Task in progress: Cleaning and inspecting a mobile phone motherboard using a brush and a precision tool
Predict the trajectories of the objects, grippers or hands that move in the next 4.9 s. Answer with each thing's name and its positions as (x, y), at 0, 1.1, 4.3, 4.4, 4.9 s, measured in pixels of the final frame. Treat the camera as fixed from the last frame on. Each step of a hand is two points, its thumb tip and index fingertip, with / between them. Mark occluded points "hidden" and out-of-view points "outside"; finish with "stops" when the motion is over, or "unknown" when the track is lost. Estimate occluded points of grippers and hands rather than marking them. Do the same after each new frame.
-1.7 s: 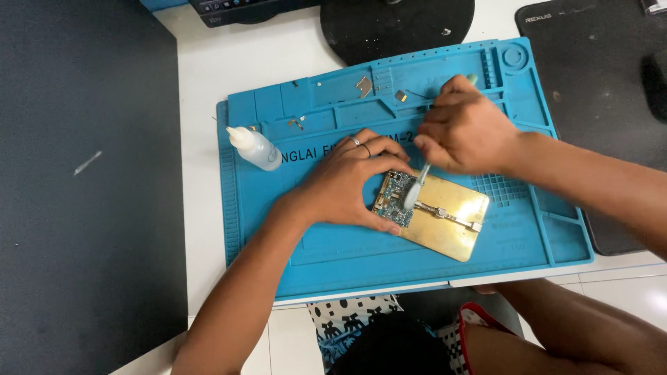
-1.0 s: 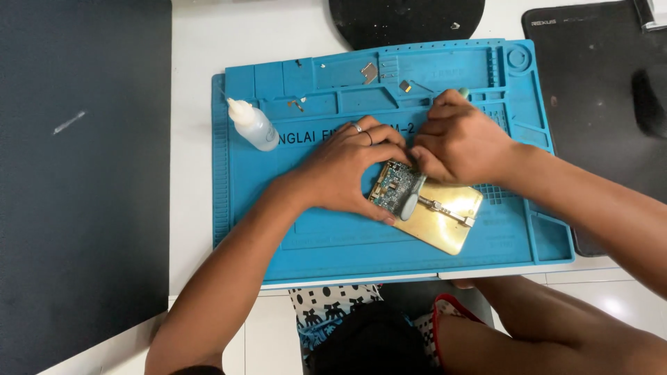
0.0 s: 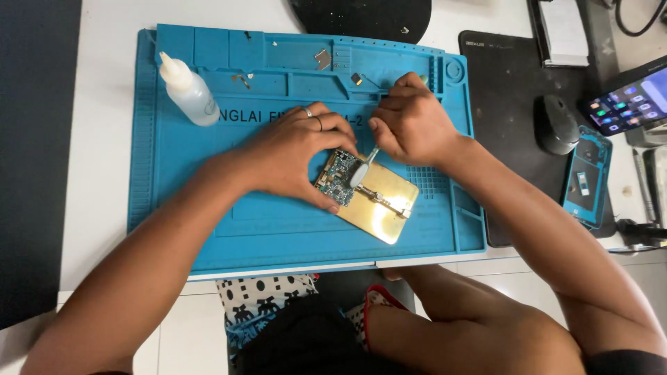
left hand: (333, 213)/(356, 157) (333, 214)/(354, 158) (274, 150)/(265, 78) (310, 193)/(309, 133) (332, 227)/(357, 150)
right hand: (369, 121)/(383, 130) (369, 125)/(384, 135) (370, 114)/(386, 120) (371, 108)/(388, 116) (368, 117)/(386, 126)

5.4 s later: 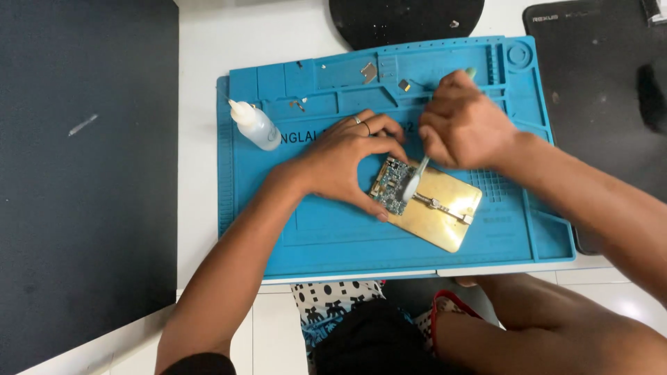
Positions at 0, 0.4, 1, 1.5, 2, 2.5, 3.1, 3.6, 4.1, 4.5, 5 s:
left hand: (388, 219)/(406, 165) (386, 219)/(404, 163) (393, 222)/(405, 162) (391, 221)/(404, 163) (392, 217)/(403, 162) (388, 216)/(405, 162) (390, 218)/(402, 162) (388, 222)/(401, 160) (391, 226)/(412, 138) (390, 222)/(414, 126) (388, 222)/(415, 117)
right hand: (423, 124)/(436, 130) (420, 135)/(441, 142) (410, 134)/(432, 133) (421, 121)/(439, 119) (412, 138)/(432, 139) (426, 115)/(445, 121) (415, 122)/(439, 126) (407, 135)/(432, 141) (420, 115)/(444, 127) (421, 113)/(444, 124) (409, 123)/(435, 135)

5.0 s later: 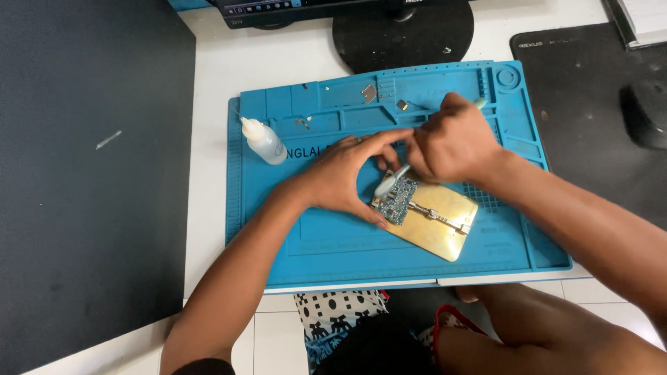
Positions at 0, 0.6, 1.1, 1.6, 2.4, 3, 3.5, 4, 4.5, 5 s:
right hand: (406, 139)/(431, 151) (408, 145)/(433, 157) (424, 125)/(448, 139) (410, 144)/(437, 156) (417, 121)/(444, 136) (418, 131)/(442, 142) (410, 161)/(428, 162) (422, 142)/(439, 141) (415, 155)/(433, 155) (417, 150)/(440, 154)

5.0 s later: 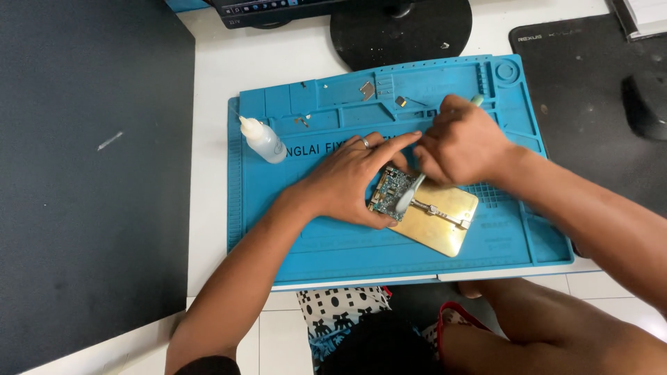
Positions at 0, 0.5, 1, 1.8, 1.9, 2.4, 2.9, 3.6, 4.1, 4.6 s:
right hand: (414, 148)/(438, 152) (427, 134)/(448, 139) (409, 158)/(439, 163) (420, 129)/(444, 135) (419, 135)/(444, 140) (414, 160)/(432, 163) (424, 132)/(444, 137) (412, 130)/(440, 140) (424, 116)/(450, 129) (405, 143)/(434, 154)

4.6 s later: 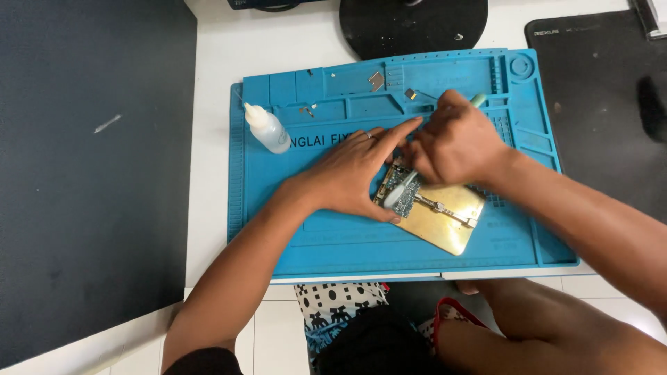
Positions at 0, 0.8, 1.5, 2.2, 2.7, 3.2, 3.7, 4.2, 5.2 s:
left hand: (398, 226)/(421, 120) (394, 231)/(422, 124) (380, 234)/(415, 125) (374, 217)/(417, 136) (373, 217)/(407, 156) (374, 218)/(409, 153) (374, 217)/(406, 166) stops
right hand: (416, 137)/(444, 151) (416, 143)/(444, 153) (408, 150)/(431, 158) (421, 142)/(446, 148) (428, 126)/(457, 136) (411, 145)/(443, 158) (426, 128)/(454, 139) (414, 150)/(439, 159) (431, 122)/(458, 133)

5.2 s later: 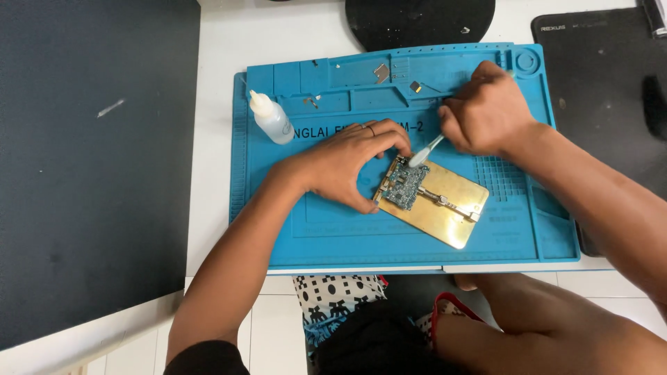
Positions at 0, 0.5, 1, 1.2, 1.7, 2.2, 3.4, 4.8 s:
right hand: (433, 115)/(460, 127) (430, 119)/(456, 131) (418, 138)/(446, 146) (431, 112)/(459, 125) (424, 127)/(450, 139) (418, 147)/(446, 155) (423, 116)/(449, 123) (435, 114)/(458, 120)

